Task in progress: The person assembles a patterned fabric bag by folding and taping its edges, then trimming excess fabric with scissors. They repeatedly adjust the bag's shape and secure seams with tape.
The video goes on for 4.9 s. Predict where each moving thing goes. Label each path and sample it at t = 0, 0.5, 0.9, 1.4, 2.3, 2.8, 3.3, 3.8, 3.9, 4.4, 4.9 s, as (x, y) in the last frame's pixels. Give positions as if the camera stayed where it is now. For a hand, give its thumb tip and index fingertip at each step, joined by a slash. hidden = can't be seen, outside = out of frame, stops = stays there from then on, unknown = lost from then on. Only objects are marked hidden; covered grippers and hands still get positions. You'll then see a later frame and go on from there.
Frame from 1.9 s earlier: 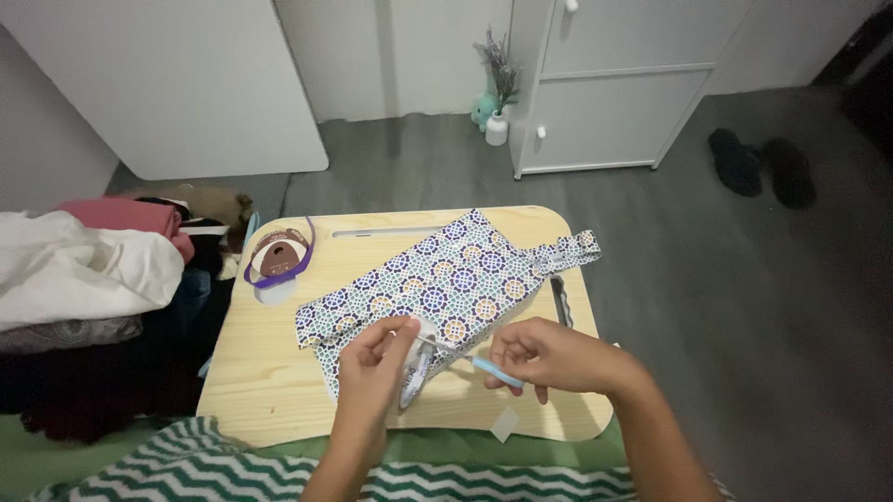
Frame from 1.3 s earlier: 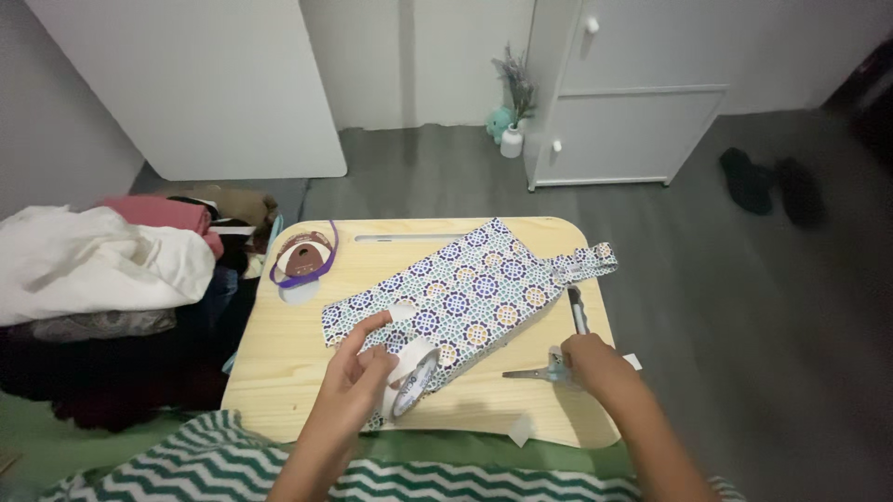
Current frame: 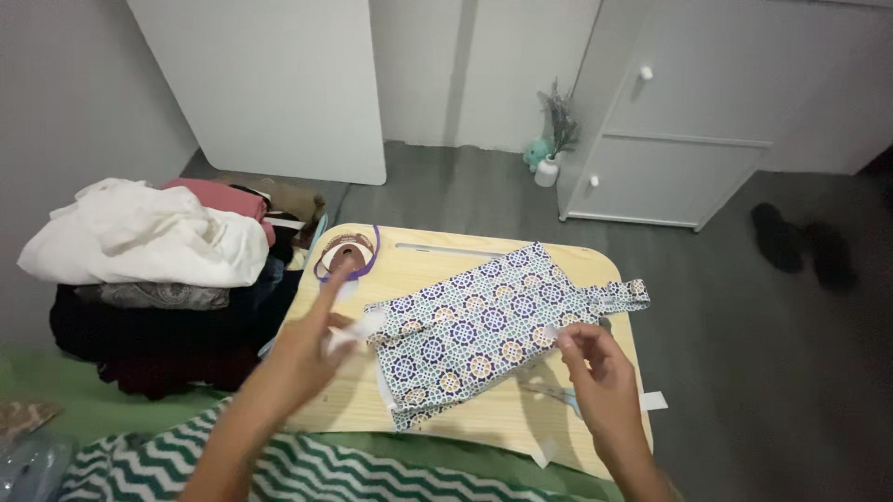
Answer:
roll of tape: (324, 346) (330, 319) stops
small piece of white tape: (371, 323) (488, 302) (501, 303) (495, 312) (513, 291) (474, 305) (460, 306) (460, 305) hidden hidden hidden
left hand: (356, 350)/(344, 256) (339, 327)/(363, 273) (345, 334)/(371, 265) (363, 336)/(364, 257) (431, 318)/(457, 294) (444, 305)/(452, 289) (446, 298)/(447, 292) (446, 298)/(452, 285) (451, 304)/(458, 291) (460, 304)/(453, 303) (455, 303)/(450, 301)
right hand: (562, 341)/(560, 336) (498, 304)/(499, 302) (509, 304)/(507, 305) (503, 313)/(503, 318) (518, 295)/(527, 270) (484, 305)/(496, 302) (469, 303)/(485, 296) (469, 305)/(483, 305) (465, 298)/(481, 295) (463, 305)/(486, 296) (465, 303)/(496, 295)

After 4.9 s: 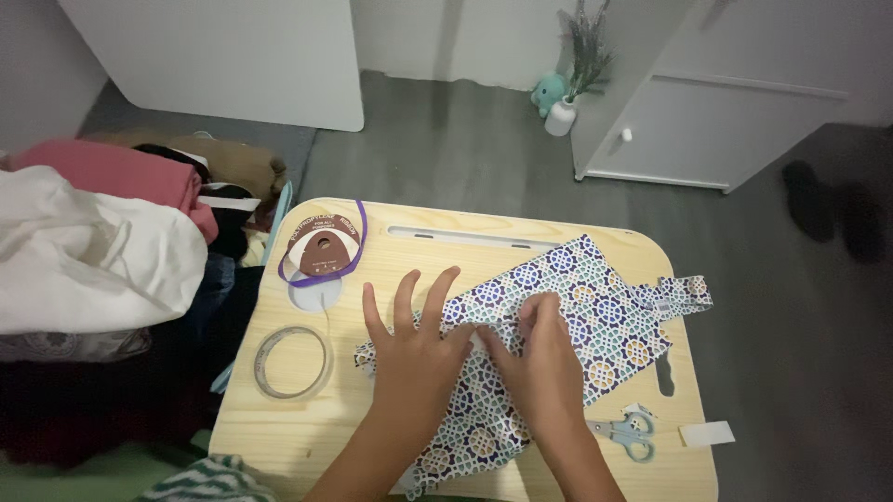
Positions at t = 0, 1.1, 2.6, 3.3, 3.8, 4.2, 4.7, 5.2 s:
left hand: (469, 342)/(462, 340) (464, 344)/(457, 345) (462, 357)/(468, 332) (477, 354)/(471, 326) (476, 358)/(471, 333) (476, 355)/(470, 338) (479, 354)/(474, 342) (466, 369)/(469, 356)
right hand: (481, 335)/(525, 326) (486, 331)/(530, 312) (500, 369)/(507, 357) (502, 359)/(485, 330) (494, 347)/(489, 328) (497, 354)/(489, 324) (493, 357)/(485, 340) (524, 379)/(521, 377)

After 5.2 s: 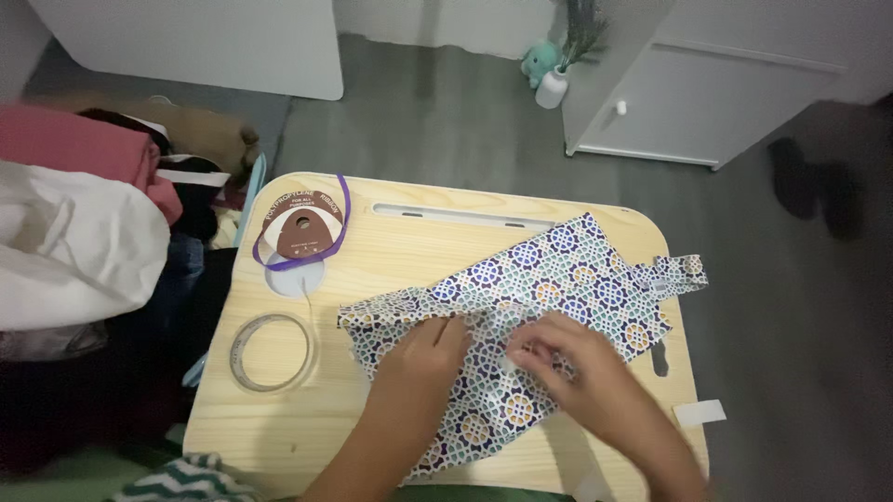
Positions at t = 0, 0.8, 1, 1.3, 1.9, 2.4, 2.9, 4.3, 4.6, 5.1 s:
box wrapped in patterned paper: (505, 339) (504, 345) (501, 344) (501, 342) (504, 352) (501, 346) (502, 350) (525, 305) (528, 338) (468, 290)
left hand: (456, 354)/(459, 341) (452, 355)/(472, 317) (443, 359)/(465, 319) (435, 366)/(454, 329) (480, 353)/(482, 299) (488, 369)/(477, 304) (421, 340)/(402, 286) (386, 282)/(419, 282) (389, 356)/(416, 332) (455, 374)/(426, 337)
right hand: (516, 362)/(513, 360) (576, 322)/(569, 293) (505, 327)/(495, 279) (501, 336)/(487, 291) (460, 378)/(457, 318) (550, 304)/(544, 261) (662, 295)/(683, 254) (622, 370)/(595, 367) (626, 368)/(594, 357) (566, 347)/(534, 330)

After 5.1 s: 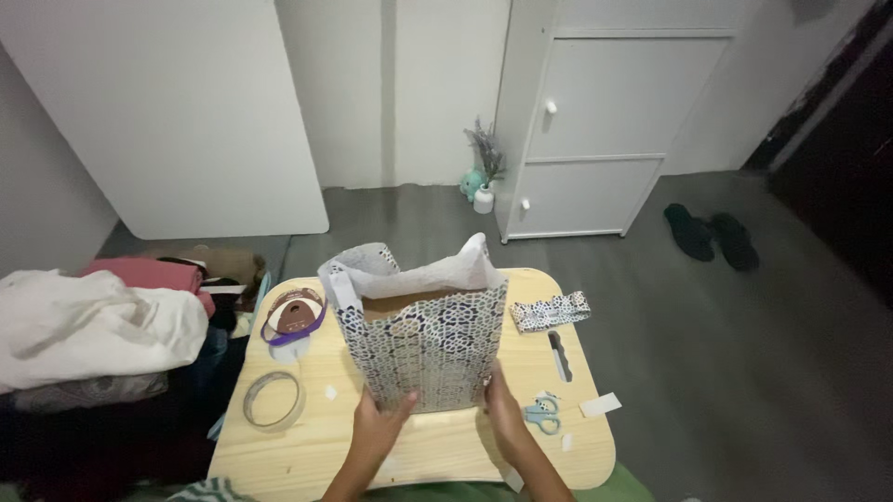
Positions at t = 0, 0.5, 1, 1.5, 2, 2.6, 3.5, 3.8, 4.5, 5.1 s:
left hand: (416, 393)/(395, 373) (410, 363)/(368, 318) (365, 329)/(321, 284) (387, 357)/(385, 302) (389, 279)/(377, 274) (362, 345)/(372, 288) (361, 333)/(376, 296) (355, 326)/(359, 282) (355, 295)/(351, 255) (496, 286)/(464, 256)
right hand: (497, 364)/(482, 364) (502, 335)/(494, 315) (507, 308)/(504, 262) (525, 307)/(487, 280) (500, 283)/(512, 263) (526, 322)/(521, 275) (527, 312)/(522, 284) (530, 307)/(537, 278) (533, 295)/(531, 288) (516, 321)/(514, 283)

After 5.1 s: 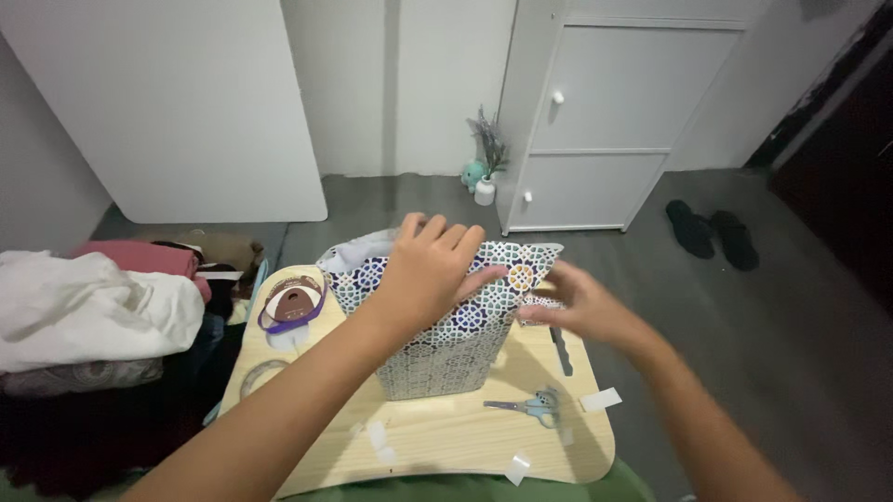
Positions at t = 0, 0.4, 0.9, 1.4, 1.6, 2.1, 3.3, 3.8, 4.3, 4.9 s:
left hand: (505, 274)/(473, 244) (517, 293)/(518, 246) (524, 322)/(475, 278) (492, 302)/(481, 301) (501, 300)/(503, 307) (368, 349)/(391, 312) (513, 308)/(496, 291) (503, 298)/(491, 312) (482, 310)/(509, 209) (415, 293)/(395, 275)
right hand: (522, 311)/(520, 273) (503, 321)/(514, 278) (480, 350)/(506, 292) (484, 328)/(488, 277) (481, 331)/(488, 292) (501, 313)/(495, 303) (474, 357)/(483, 305) (469, 358)/(483, 295) (505, 312)/(504, 276) (520, 287)/(512, 282)

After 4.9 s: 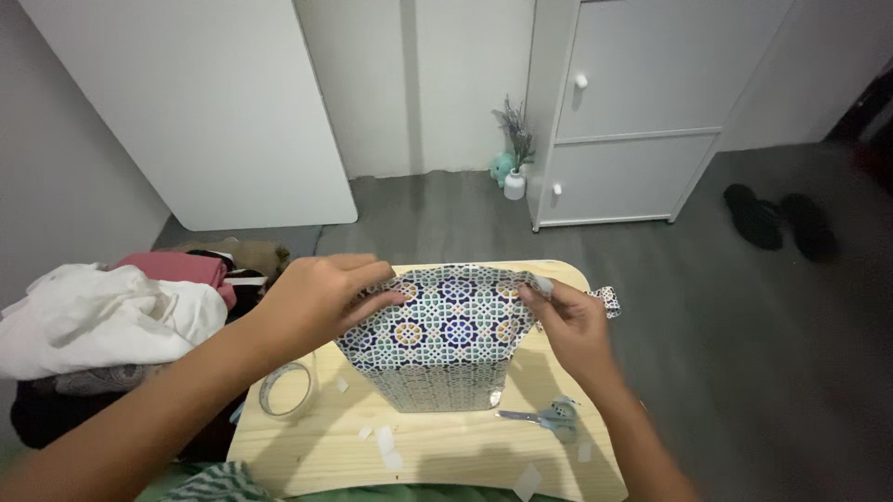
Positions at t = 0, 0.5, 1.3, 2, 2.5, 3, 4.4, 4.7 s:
left hand: (401, 307)/(381, 288) (385, 322)/(379, 283) (373, 306)/(377, 295) (358, 314)/(349, 265) (368, 319)/(367, 309) (367, 310)/(369, 307) (360, 304)/(361, 292) (345, 280)/(333, 284)
right hand: (524, 295)/(517, 289) (533, 295)/(524, 293) (547, 299)/(537, 300) (533, 310)/(528, 303) (516, 322)/(515, 332) (518, 310)/(518, 327) (537, 299)/(529, 299) (535, 321)/(538, 318)

